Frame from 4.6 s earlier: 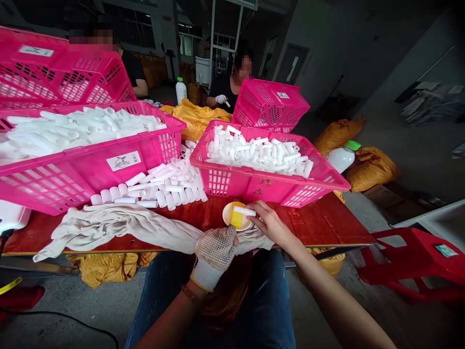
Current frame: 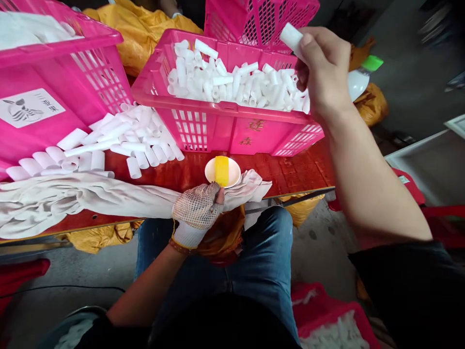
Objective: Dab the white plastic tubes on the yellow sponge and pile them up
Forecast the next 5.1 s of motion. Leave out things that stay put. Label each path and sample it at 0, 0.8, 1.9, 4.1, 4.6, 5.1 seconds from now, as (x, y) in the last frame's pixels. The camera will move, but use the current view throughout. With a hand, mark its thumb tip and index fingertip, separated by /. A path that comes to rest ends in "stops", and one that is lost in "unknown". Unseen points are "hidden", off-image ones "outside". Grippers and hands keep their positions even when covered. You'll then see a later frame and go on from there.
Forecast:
white plastic tube: (294, 40) (228, 164) (228, 168) hidden hidden hidden
right hand: (305, 39)/(289, 40) (234, 168)/(227, 161) (234, 173)/(226, 162) unknown

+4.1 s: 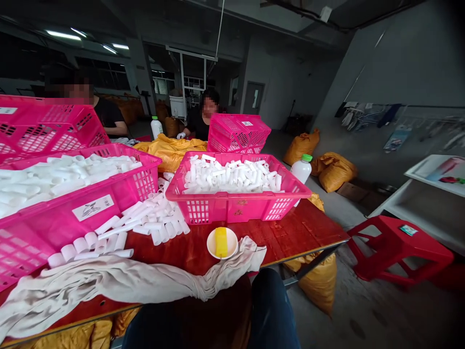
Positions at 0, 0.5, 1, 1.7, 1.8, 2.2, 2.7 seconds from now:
white plastic tube: hidden hidden (250, 167) (231, 233) (230, 234) (229, 237) (227, 240)

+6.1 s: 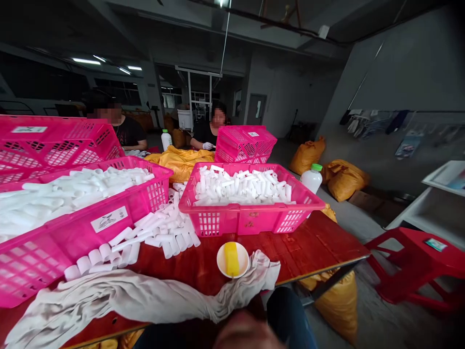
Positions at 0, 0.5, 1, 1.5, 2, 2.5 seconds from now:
white plastic tube: hidden hidden (245, 200) (241, 248) (238, 250) (235, 258)
right hand: (231, 340)/(220, 328) (218, 187)/(219, 183) (248, 191)/(241, 193) (245, 251)/(238, 244) (244, 255)/(236, 247) (244, 259)/(234, 252)

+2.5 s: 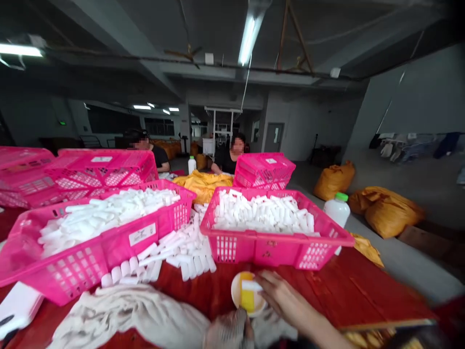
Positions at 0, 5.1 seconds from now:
right hand: (262, 289)/(251, 279) (262, 204)/(260, 206)

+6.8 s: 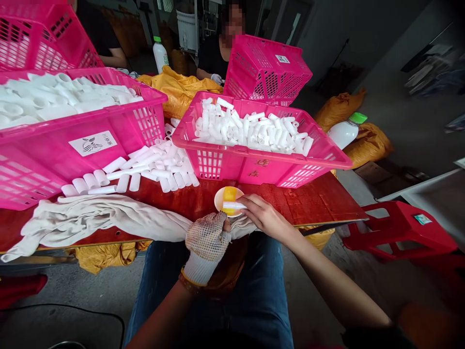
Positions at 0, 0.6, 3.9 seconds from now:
right hand: (244, 211)/(233, 202) (242, 214)/(232, 202) outside

